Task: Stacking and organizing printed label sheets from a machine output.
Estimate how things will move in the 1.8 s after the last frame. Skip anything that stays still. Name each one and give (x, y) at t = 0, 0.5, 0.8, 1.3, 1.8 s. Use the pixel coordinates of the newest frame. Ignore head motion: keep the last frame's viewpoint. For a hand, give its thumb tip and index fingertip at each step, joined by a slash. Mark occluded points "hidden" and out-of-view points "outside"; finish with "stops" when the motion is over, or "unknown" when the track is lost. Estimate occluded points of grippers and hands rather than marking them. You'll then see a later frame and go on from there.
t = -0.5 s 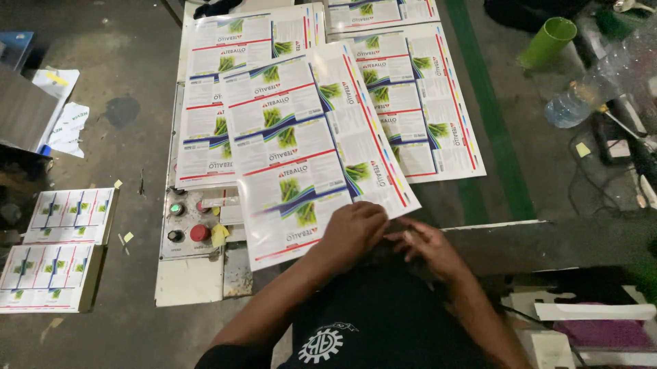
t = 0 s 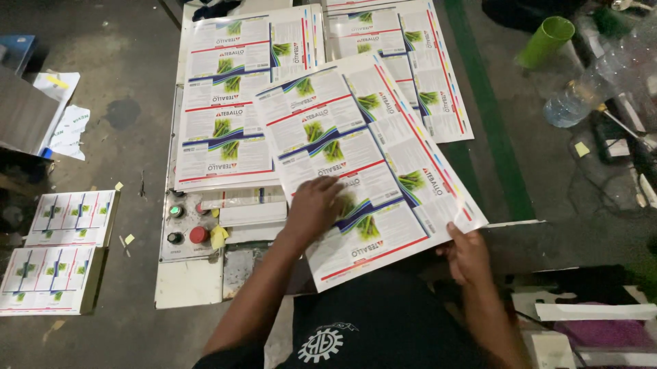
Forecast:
printed label sheet: (364, 169) (437, 167) (443, 169) (427, 159) (409, 122)
printed label sheet: (249, 97) (255, 99) (260, 101) (269, 117) (266, 133)
left hand: (343, 203)/(342, 189) (302, 177)/(293, 162) (292, 164)/(291, 163) (299, 169)/(294, 173) (315, 192)/(312, 192)
right hand: (449, 225)/(445, 216) (500, 241)/(500, 232) (504, 248)/(505, 240) (482, 230)/(483, 220) (462, 207)/(465, 201)

